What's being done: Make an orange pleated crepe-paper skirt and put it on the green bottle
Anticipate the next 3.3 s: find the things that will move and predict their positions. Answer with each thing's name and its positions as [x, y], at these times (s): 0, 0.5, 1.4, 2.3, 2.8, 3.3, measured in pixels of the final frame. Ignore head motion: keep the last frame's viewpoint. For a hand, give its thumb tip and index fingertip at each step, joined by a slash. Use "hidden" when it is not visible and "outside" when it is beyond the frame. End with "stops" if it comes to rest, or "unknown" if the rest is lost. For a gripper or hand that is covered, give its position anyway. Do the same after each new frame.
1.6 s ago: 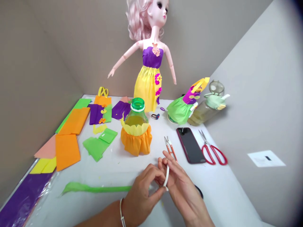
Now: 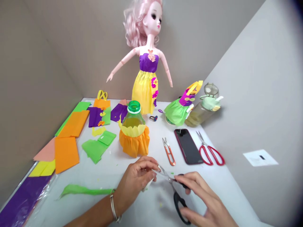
thin white tape roll: [149, 182] [149, 183] [160, 164] stops
black-handled scissors: [176, 188] [177, 187] [200, 184] [184, 189] [188, 195] hidden
left hand: [157, 173]/[159, 173] [158, 174]/[157, 178] [159, 167]/[165, 163] [157, 173]/[163, 176] [158, 179]/[165, 183] [112, 143]/[112, 147]
right hand: [185, 206]/[174, 181] [184, 195]/[174, 181] [209, 194]/[201, 177] [200, 197]/[182, 184] [204, 202]/[188, 191] [183, 175]/[174, 169]

